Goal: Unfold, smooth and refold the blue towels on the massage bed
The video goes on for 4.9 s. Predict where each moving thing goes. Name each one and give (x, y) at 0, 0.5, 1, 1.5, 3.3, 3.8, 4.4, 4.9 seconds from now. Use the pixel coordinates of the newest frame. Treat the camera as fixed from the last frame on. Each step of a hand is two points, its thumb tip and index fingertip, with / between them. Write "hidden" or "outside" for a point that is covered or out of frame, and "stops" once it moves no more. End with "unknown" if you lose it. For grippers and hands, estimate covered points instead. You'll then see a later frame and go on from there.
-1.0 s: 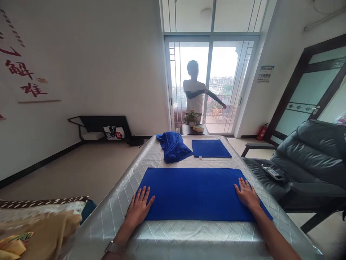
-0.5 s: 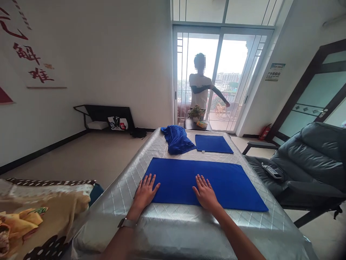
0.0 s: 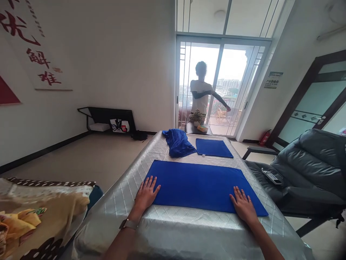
left hand: (159, 187)/(156, 177) (159, 186)/(156, 177) (159, 186)/(156, 177) (159, 186)/(156, 178) (201, 200)/(202, 186) (179, 195)/(175, 184) unknown
right hand: (231, 198)/(232, 189) (245, 200)/(249, 191) (245, 198)/(249, 191) (245, 199)/(249, 191) (224, 197)/(223, 190) (205, 198)/(207, 188) (249, 208)/(246, 200) (247, 206)/(246, 199)

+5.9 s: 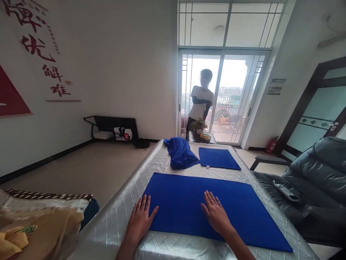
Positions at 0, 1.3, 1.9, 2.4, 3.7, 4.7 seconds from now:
left hand: (158, 208)/(149, 196) (207, 197)/(200, 186) (164, 179)/(158, 173) (165, 179)/(159, 173) (168, 175)/(161, 172) (163, 175)/(158, 170)
right hand: (204, 204)/(205, 194) (254, 212)/(256, 203) (256, 214)/(258, 204) (203, 187)/(204, 181) (242, 189)/(247, 184) (242, 188)/(247, 184)

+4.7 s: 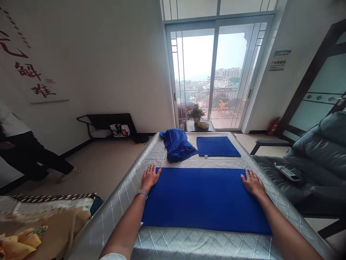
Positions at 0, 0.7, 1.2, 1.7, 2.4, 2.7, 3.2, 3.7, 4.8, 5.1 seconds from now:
left hand: (159, 169)/(154, 165) (160, 169)/(155, 165) (159, 170)/(155, 165) (162, 168)/(159, 161) (172, 172)/(168, 166) (159, 171)/(154, 166) stops
right hand: (242, 175)/(247, 170) (195, 175)/(198, 168) (238, 175)/(242, 169) (242, 174)/(246, 169) (242, 175)/(246, 169) (243, 175)/(247, 169) (203, 175)/(205, 168) (229, 176)/(231, 169) (207, 181)/(209, 173) (200, 184)/(204, 175)

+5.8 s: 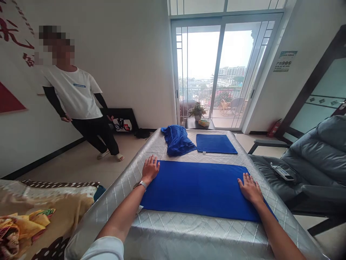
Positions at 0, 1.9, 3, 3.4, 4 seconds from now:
left hand: (159, 162)/(157, 157) (151, 187)/(148, 177) (154, 197)/(148, 186) (151, 197)/(143, 186) (152, 197)/(143, 186)
right hand: (239, 180)/(245, 174) (230, 199)/(234, 188) (251, 209)/(248, 199) (252, 206)/(250, 197) (192, 194)/(196, 183)

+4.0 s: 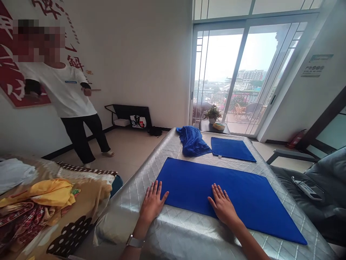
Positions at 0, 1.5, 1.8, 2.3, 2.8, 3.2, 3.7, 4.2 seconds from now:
left hand: (168, 193)/(160, 181) (189, 188)/(186, 177) (169, 183)/(164, 173) (169, 183)/(165, 173) (169, 184)/(164, 174) (171, 181)/(164, 173) (215, 180)/(210, 171) (174, 163)/(172, 158)
right hand: (208, 197)/(211, 186) (270, 215)/(269, 204) (272, 217)/(270, 206) (210, 187)/(212, 179) (249, 197)/(253, 188) (264, 201)/(270, 193) stops

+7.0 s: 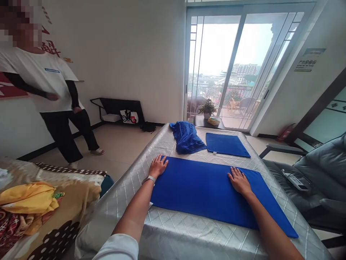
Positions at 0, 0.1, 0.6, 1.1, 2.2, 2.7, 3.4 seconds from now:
right hand: (229, 175)/(232, 168) (242, 176)/(244, 170) (251, 177)/(256, 173) (219, 173)/(220, 166) (252, 177)/(257, 173) (221, 173)/(222, 166) (251, 178)/(255, 173)

